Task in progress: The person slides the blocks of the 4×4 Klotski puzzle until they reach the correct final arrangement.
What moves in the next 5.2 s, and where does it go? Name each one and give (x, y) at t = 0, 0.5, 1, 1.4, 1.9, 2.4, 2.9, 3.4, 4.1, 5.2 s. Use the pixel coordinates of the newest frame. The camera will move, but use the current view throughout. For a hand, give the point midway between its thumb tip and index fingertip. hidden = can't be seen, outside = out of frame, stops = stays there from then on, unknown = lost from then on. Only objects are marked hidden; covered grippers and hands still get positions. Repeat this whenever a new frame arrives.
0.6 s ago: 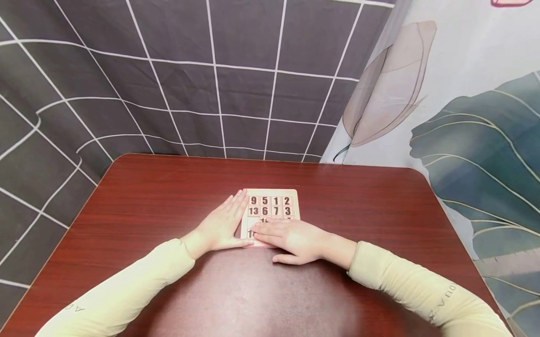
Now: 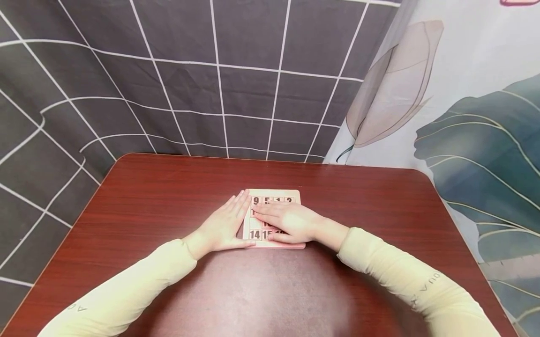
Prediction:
wooden tile number 9: (256, 200) (256, 200) (256, 200) (255, 209) stops
right hand: (264, 227) (266, 240) (265, 218) (263, 220) (268, 222) (272, 215) (263, 216) (283, 216) (274, 216) (285, 216)

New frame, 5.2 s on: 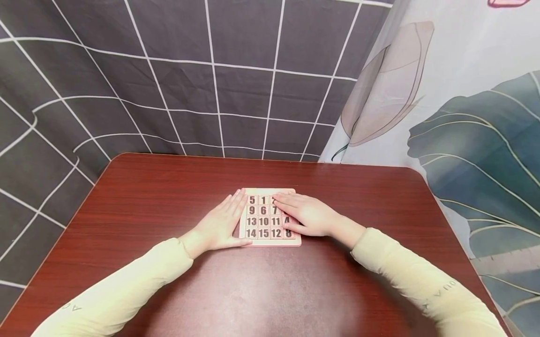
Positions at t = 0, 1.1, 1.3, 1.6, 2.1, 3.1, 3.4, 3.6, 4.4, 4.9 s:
wooden tile number 8: (289, 234) (289, 234) (289, 234) (289, 234) (289, 234) (289, 234) (288, 232) (287, 222) stops
wooden tile number 12: (276, 233) (276, 233) (276, 233) (276, 233) (276, 233) (276, 233) (276, 233) (276, 233) (276, 234) (288, 233)
right hand: (281, 215) (294, 222) (294, 221) (292, 212) (295, 232) (298, 238) (300, 248) (298, 242) (289, 250) (301, 249)

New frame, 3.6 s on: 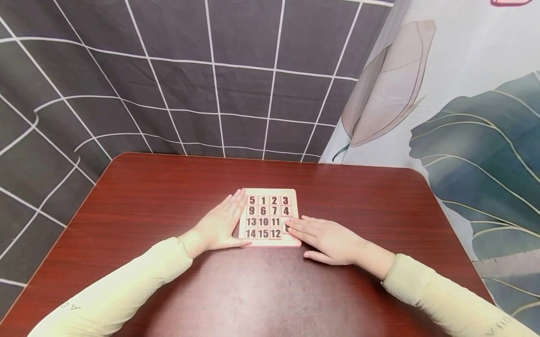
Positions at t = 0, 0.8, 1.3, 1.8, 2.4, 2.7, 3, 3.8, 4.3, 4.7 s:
wooden tile number 14: (251, 234) (251, 234) (251, 234) (251, 234) (251, 234) (251, 234) (251, 234) (262, 234) stops
wooden tile number 13: (251, 222) (251, 222) (251, 222) (251, 222) (251, 222) (251, 222) (251, 222) (251, 222) (251, 223) (250, 234)
wooden tile number 12: (276, 234) (276, 234) (288, 234) hidden hidden hidden hidden hidden hidden hidden
wooden tile number 15: (263, 234) (263, 234) (263, 234) (263, 234) (275, 234) hidden hidden hidden hidden hidden
right hand: (298, 243) (289, 250) (301, 250) (284, 252) (290, 249) (283, 251) (268, 250) (275, 248) (263, 237) (264, 248)

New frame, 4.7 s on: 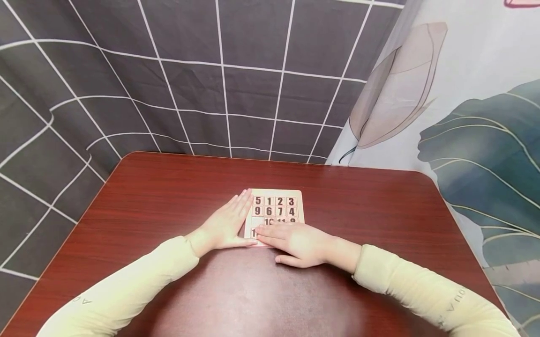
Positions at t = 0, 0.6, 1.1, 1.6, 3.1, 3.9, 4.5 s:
wooden tile number 1: (269, 201) (269, 201) (269, 201) (269, 201) (269, 201) (258, 201) (258, 200)
right hand: (269, 248) (267, 231) (267, 237) (269, 228) (276, 215) (267, 216) (286, 215)

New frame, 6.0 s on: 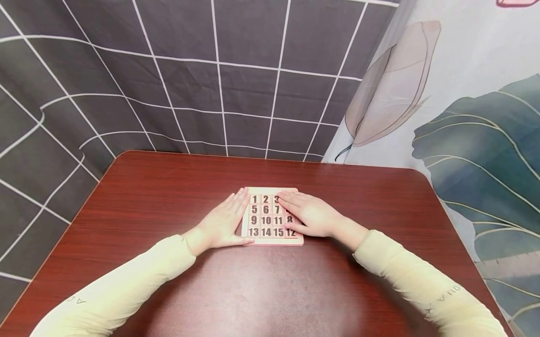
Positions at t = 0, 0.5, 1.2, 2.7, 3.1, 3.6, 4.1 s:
wooden tile number 4: (289, 210) (289, 209) (289, 208) (288, 199) stops
wooden tile number 8: (289, 220) (289, 220) (289, 220) (289, 209) stops
wooden tile number 12: (290, 233) (290, 233) (290, 233) (290, 233) (290, 233) (291, 232) (290, 220)
right hand: (286, 214) (295, 222) (296, 222) (298, 226) (299, 229) (302, 245) (299, 232)

